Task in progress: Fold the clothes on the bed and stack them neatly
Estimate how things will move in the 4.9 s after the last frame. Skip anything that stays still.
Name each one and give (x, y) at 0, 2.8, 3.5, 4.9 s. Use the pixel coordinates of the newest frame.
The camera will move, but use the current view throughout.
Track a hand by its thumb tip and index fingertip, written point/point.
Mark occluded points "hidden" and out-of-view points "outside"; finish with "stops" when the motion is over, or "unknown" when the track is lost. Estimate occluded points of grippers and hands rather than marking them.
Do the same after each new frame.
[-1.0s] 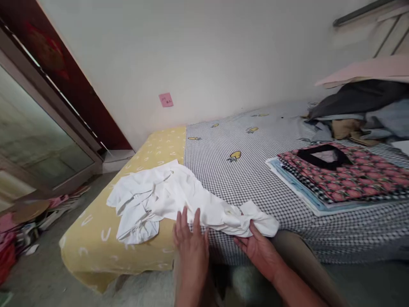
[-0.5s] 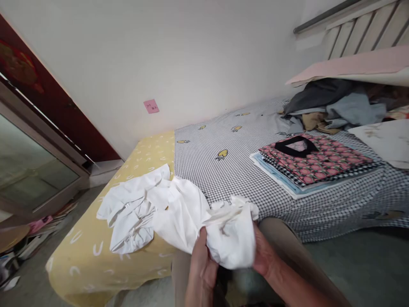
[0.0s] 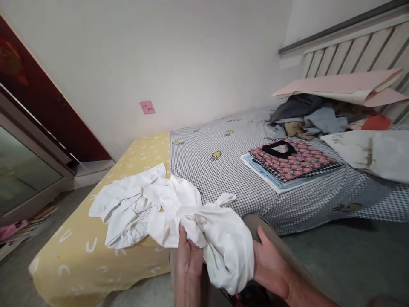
white long-sleeved shirt: (204, 232) (215, 195) (206, 203) (204, 197)
left hand: (185, 226)/(185, 215) (143, 157)/(143, 156) (186, 236)/(198, 218) (195, 239)/(197, 236)
right hand: (252, 220)/(226, 225) (239, 128)/(242, 129) (241, 182)/(241, 176) (244, 208)/(240, 199)

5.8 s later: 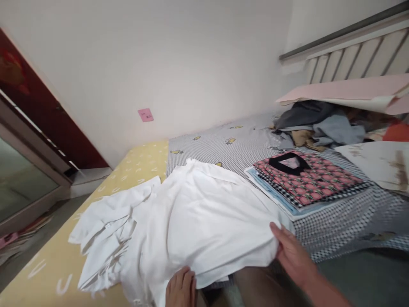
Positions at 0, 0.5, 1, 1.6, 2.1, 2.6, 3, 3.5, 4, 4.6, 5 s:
white long-sleeved shirt: (208, 223) (218, 229) (216, 228) (209, 226) (205, 217) (202, 211) (204, 207) (204, 206) (204, 206) (209, 203) (210, 203)
left hand: (192, 279)/(193, 274) (189, 283)/(195, 281) (185, 285)/(190, 275) (144, 277)/(139, 286) (113, 202)/(113, 217) (126, 189)/(125, 186) (169, 182)/(167, 187) (170, 187)/(167, 177) (178, 204)/(172, 197) stops

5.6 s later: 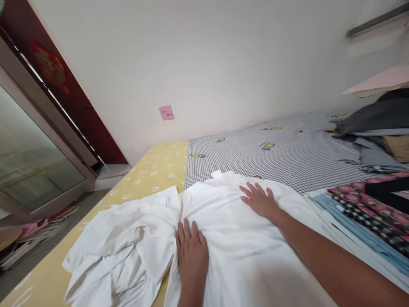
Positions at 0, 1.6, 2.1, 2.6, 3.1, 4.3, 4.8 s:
white long-sleeved shirt: (240, 243) (270, 302) outside (246, 250) stops
left hand: (197, 234)/(194, 222) outside outside unknown
right hand: (244, 197)/(242, 188) outside outside unknown

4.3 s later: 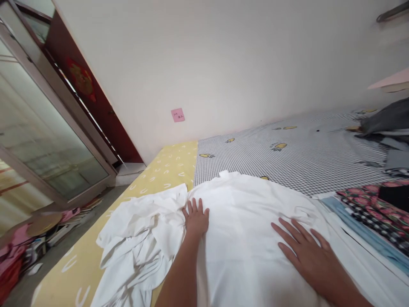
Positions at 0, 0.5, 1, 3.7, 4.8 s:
white long-sleeved shirt: (246, 239) (246, 239) (240, 242) (288, 288) outside
left hand: (207, 209)/(200, 199) (210, 277)/(209, 255) (131, 212)/(134, 216) outside outside

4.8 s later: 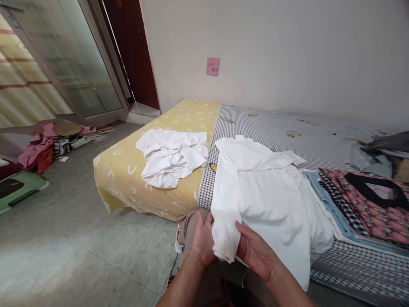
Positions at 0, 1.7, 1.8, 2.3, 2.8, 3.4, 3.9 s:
white long-sleeved shirt: (265, 203) hidden (258, 206) (257, 209) (262, 191) (252, 182) (252, 182)
right hand: (233, 220)/(225, 215) (260, 247)/(253, 249) (291, 246)/(282, 247) (298, 253)/(293, 244) (303, 204)/(292, 206) (244, 154)/(240, 151) (254, 157)/(252, 159)

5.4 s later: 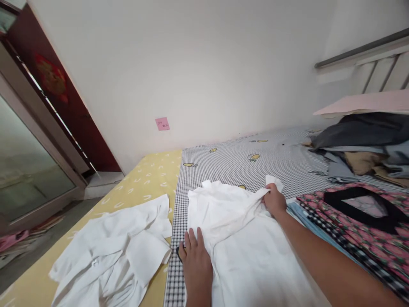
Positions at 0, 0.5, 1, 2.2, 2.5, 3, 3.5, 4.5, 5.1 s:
white long-sleeved shirt: (246, 243) (249, 252) hidden (255, 269) (251, 261) (245, 257) (260, 286) stops
left hand: (197, 249)/(199, 228) (198, 249)/(199, 228) (198, 248)/(199, 228) (198, 246)/(199, 227) (197, 248)/(199, 227) (198, 247)/(199, 227) (198, 244)/(199, 226) (227, 259)/(231, 235) unknown
right hand: (266, 192)/(263, 188) (296, 193)/(309, 189) unknown

